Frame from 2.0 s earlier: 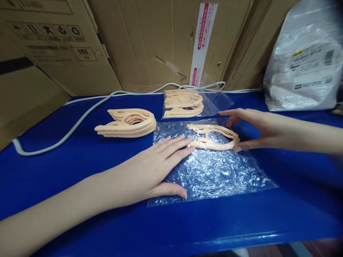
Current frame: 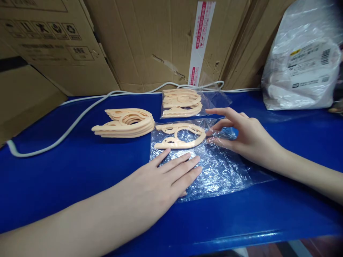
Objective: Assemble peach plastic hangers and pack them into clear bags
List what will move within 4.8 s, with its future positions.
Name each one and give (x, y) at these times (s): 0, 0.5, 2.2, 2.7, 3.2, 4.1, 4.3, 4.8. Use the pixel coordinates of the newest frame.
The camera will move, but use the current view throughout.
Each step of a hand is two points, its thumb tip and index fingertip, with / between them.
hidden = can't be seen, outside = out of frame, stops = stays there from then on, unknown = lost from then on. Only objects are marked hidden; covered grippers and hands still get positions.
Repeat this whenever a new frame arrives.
clear plastic bag: (202, 159) (208, 159) hidden hidden (219, 166) (203, 160) (204, 160) (205, 156)
left hand: (182, 188)/(201, 172) (184, 187)/(205, 173) (165, 122)/(175, 112) (167, 131)/(178, 118) (166, 138)/(180, 118) (173, 152)/(170, 117) (163, 143)/(161, 103) (129, 131)/(130, 103)
right hand: (210, 137)/(205, 116) (227, 142)/(211, 115) unknown

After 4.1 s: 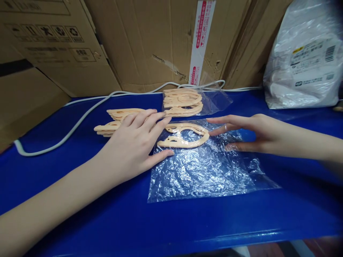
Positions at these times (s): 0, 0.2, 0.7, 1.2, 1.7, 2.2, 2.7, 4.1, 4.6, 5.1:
peach folding plastic hanger: (122, 118) (124, 119) (128, 120) (142, 117) (206, 165) (231, 153) (245, 147) (189, 164) stops
left hand: (173, 151)/(170, 117) (163, 142)/(161, 103) (130, 130)/(131, 103) (152, 131)/(149, 89) (205, 185)/(217, 133) (167, 187)/(179, 120) (166, 191)/(179, 137) (173, 183)/(176, 134) (173, 183)/(174, 131) (173, 182)/(173, 131)
right hand: (226, 148)/(206, 122) (228, 154)/(206, 123) (238, 162)/(210, 127) (241, 138)/(220, 117) (216, 196)/(200, 143) unknown

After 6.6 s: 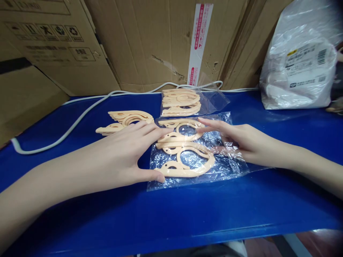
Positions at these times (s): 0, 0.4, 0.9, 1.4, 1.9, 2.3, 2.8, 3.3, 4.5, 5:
peach folding plastic hanger: (126, 121) (126, 121) (126, 121) (126, 121) (126, 121) (126, 121) (126, 121) (127, 121) (195, 148) (194, 147)
left hand: (166, 179)/(171, 133) (168, 178)/(172, 133) (166, 178)/(172, 139) (168, 179)/(168, 144) (167, 180)/(166, 144) (165, 179)/(167, 143) (141, 139)/(146, 104) (127, 133)/(128, 105) (190, 175)/(193, 120) (188, 176)/(191, 117)
right hand: (213, 149)/(196, 119) (214, 152)/(197, 119) (213, 147)/(199, 116) (214, 148)/(199, 115) (212, 165)/(197, 121) (212, 166)/(197, 120) (225, 139)/(213, 107) (230, 130)/(218, 109) (229, 163)/(238, 136) (230, 164)/(237, 135)

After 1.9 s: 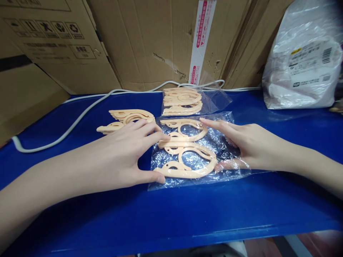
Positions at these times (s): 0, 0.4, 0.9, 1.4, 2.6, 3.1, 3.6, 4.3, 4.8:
peach folding plastic hanger: (127, 119) (127, 119) (127, 119) (128, 120) (199, 148) (198, 147) (198, 148) (211, 150) (273, 112)
left hand: (169, 180)/(168, 143) (167, 179)/(169, 142) (142, 139)/(148, 103) (128, 132)/(129, 104) (192, 175)/(197, 119) (190, 176)/(195, 116) (187, 168)/(193, 120) (203, 193)/(202, 107) (179, 151)/(183, 135)
right hand: (214, 165)/(200, 121) (215, 166)/(200, 119) (228, 139)/(216, 107) (233, 130)/(221, 109) (234, 164)/(243, 136) (235, 164)/(242, 135) (227, 155)/(227, 133) (219, 172)/(209, 117) (272, 123)/(256, 89)

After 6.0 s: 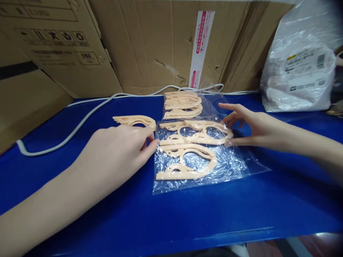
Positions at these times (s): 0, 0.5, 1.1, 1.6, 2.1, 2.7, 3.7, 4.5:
peach folding plastic hanger: (204, 133) (189, 132) (184, 132) (183, 132) (184, 132) stops
left hand: (153, 140)/(146, 146) (157, 145)/(153, 148) (158, 144)/(155, 147) (157, 144)/(154, 147) (163, 142)/(155, 148) (166, 140)/(158, 145) (164, 148)/(156, 154) (133, 135)/(134, 109)
right hand: (224, 145)/(215, 107) (209, 139)/(207, 110) (206, 137)/(199, 110) (205, 135)/(199, 110) (205, 136)/(200, 114) (206, 136)/(204, 114) (210, 143)/(206, 115) (225, 130)/(220, 107)

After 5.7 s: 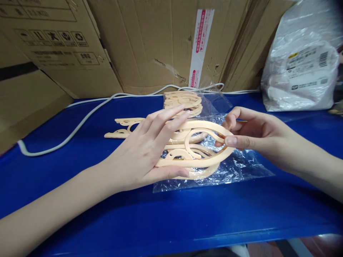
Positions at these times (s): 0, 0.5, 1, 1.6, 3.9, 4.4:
peach folding plastic hanger: (194, 144) (193, 140) (194, 140) (196, 146) hidden (215, 155)
left hand: (190, 173)/(194, 116) (187, 162)/(188, 115) (187, 167)/(185, 115) (191, 166)/(187, 123) (159, 165)/(145, 170) (159, 178)/(148, 182)
right hand: (224, 152)/(232, 133) (222, 147)/(230, 132) (220, 145)/(227, 133) (213, 176)/(203, 125) unknown

